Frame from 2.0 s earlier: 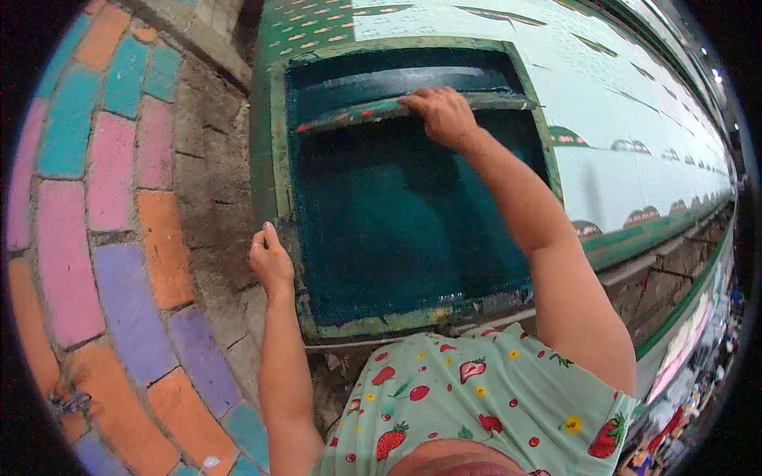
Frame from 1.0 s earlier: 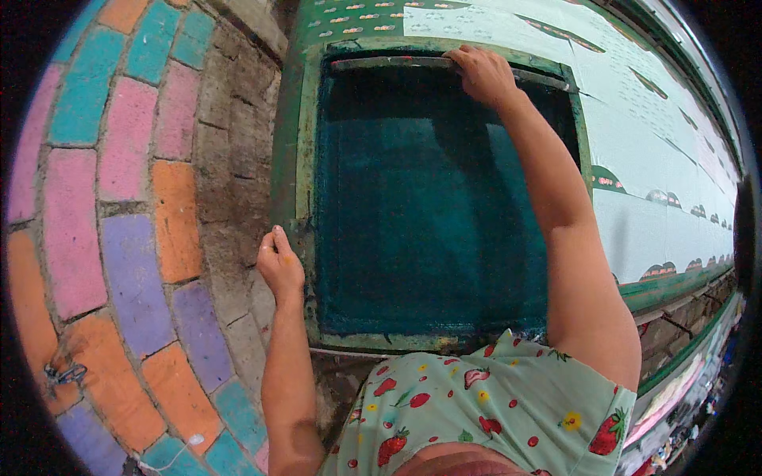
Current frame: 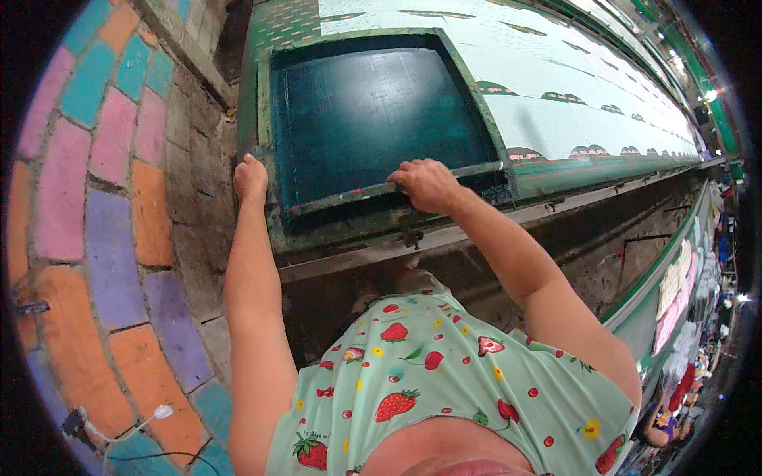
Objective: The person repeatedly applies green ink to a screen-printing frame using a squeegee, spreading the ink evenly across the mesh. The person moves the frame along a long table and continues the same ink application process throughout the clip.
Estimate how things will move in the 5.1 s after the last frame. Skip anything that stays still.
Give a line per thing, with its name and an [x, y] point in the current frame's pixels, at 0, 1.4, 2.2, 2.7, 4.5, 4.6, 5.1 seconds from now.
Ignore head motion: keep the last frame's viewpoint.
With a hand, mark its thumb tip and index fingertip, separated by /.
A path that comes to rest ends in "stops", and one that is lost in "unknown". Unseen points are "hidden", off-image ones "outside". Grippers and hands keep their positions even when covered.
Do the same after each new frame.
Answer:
green screen-printing frame: [379, 125] [381, 116] [521, 89] [574, 99] [571, 114] stops
long paint-stained squeegee: [402, 188] [393, 223] [511, 161] [573, 172] [585, 163] [586, 168] [572, 134]
left hand: [244, 155]/[245, 169] [228, 173]/[229, 190] [363, 76]/[362, 95] [500, 99]/[503, 112] [527, 109]/[512, 129] [528, 108]/[512, 125] [529, 108]/[512, 121]
right hand: [408, 188]/[392, 181] [512, 126]/[496, 121] [596, 98]/[579, 92] [620, 121]/[608, 116] [604, 166]/[595, 157] [605, 170]/[596, 160] [589, 136]/[582, 126]

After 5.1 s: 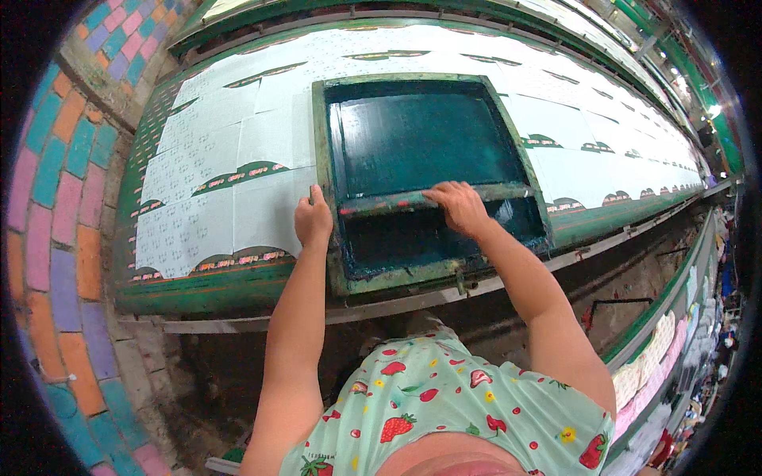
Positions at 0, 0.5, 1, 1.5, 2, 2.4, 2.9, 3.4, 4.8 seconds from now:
green screen-printing frame: [426, 176] [422, 173] [420, 170] [421, 180] [432, 173] [415, 168] [399, 164] stops
long paint-stained squeegee: [438, 199] [411, 105] [409, 94] [426, 148] [452, 241] [439, 249] [445, 246] stops
left hand: [314, 185]/[311, 201] [299, 199]/[304, 215] [296, 205]/[301, 222] [299, 200]/[301, 213] [307, 188]/[308, 195] [288, 180]/[287, 187] [270, 183]/[270, 194] [279, 180]/[274, 185] [280, 193]/[275, 200]
right hand: [446, 205]/[426, 191] [411, 108]/[396, 99] [413, 94]/[401, 87] [430, 150]/[418, 143] [452, 249]/[441, 237] [428, 270]/[433, 246] [575, 187]/[590, 164] [714, 219]/[720, 233] [611, 209]/[611, 200]

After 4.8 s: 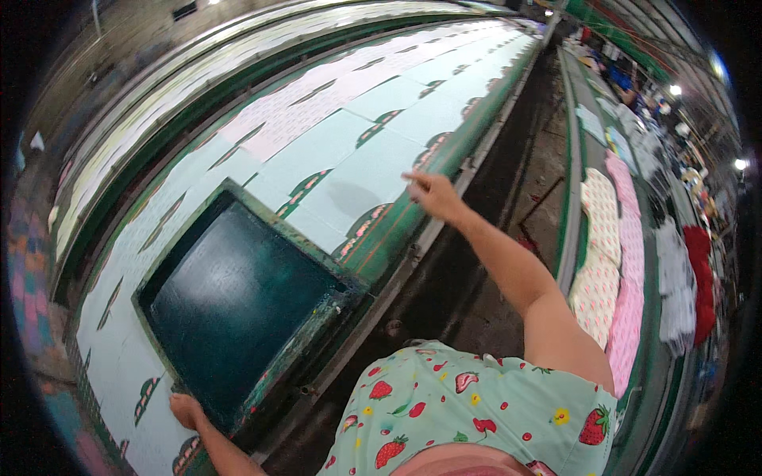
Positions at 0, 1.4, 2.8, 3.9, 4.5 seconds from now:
green screen-printing frame: [238, 303] [237, 295] [392, 132] [393, 143] [402, 139]
long paint-stained squeegee: [295, 355] [290, 363] [442, 181] [443, 172] [447, 169]
left hand: [175, 391]/[179, 395] [164, 387]/[181, 403] [317, 204]/[326, 209] [342, 181]/[351, 205] [348, 172]/[341, 195]
right hand: [410, 189]/[406, 177] [320, 232]/[308, 221] [453, 109]/[444, 109] [463, 156]/[450, 149] [464, 158]/[446, 157]

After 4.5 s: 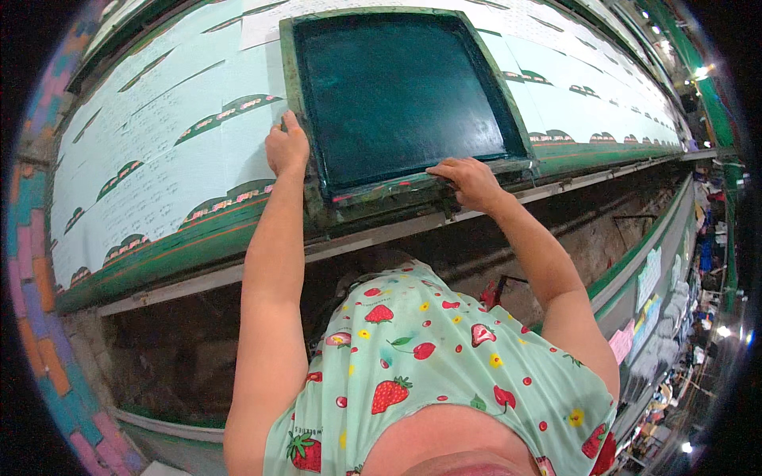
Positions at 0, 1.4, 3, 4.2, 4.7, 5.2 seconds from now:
long paint-stained squeegee: [435, 178] [384, 38] [429, 167] [461, 173] [433, 169] [463, 75]
left hand: [287, 111]/[278, 129] [275, 138]/[266, 148] [279, 131]/[280, 137] [254, 137]/[249, 147] [261, 119]/[272, 144] [267, 117]/[278, 142]
right hand: [456, 188]/[431, 169] [390, 41]/[372, 32] [440, 168]/[420, 158] [477, 197]/[471, 178] [443, 176]/[429, 160] [468, 83]/[466, 72]

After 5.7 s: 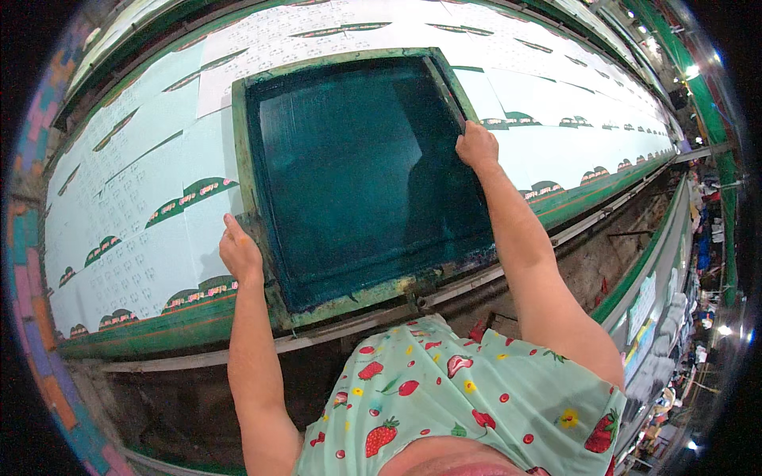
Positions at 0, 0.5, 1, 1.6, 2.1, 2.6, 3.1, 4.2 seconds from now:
green screen-printing frame: [363, 181] [366, 185] [374, 170] [353, 168] [384, 169] [410, 154] [535, 137] [585, 138]
long paint-stained squeegee: [467, 137] [399, 197] [404, 263] [420, 261] [415, 266] [450, 253] [575, 200] [611, 190]
left hand: [226, 213]/[245, 233] [222, 207]/[244, 225] [233, 211]/[239, 218] [215, 222]/[215, 233] [214, 227]/[214, 238] [210, 205]/[228, 223] [375, 129]/[387, 144] [530, 138]/[527, 147]
right hand: [461, 136]/[468, 132] [409, 206]/[392, 191] [411, 281]/[397, 258] [487, 194]/[488, 168] [511, 176]/[496, 166] [544, 153]/[519, 140] [601, 141]/[584, 129] [620, 150]/[610, 142]

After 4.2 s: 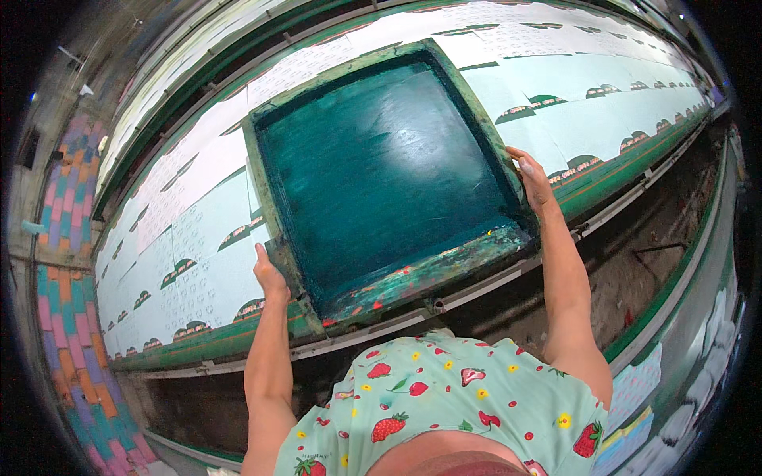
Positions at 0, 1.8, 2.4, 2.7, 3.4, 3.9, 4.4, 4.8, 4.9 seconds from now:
green screen-printing frame: [387, 184] [378, 199] [381, 192] [381, 191] [382, 192] [384, 200] [384, 190] [391, 185] [387, 182]
long paint-stained squeegee: [426, 274] [381, 186] [349, 112] [347, 113] [355, 109] [393, 193] [415, 266] [421, 275] [425, 270]
left hand: [256, 244]/[278, 245] [275, 238]/[288, 250] [273, 253]/[280, 262] [275, 256]/[281, 263] [274, 251]/[281, 260] [273, 236]/[286, 249] [275, 236]/[282, 240] [272, 238]/[277, 245] [268, 241]/[272, 249]
right hand: [520, 158]/[506, 148] [397, 188]/[374, 181] [358, 115]/[341, 112] [360, 115]/[343, 112] [363, 111]/[355, 110] [401, 194]/[390, 186] [420, 272]/[412, 256] [428, 284]/[421, 263] [451, 252]/[445, 232]

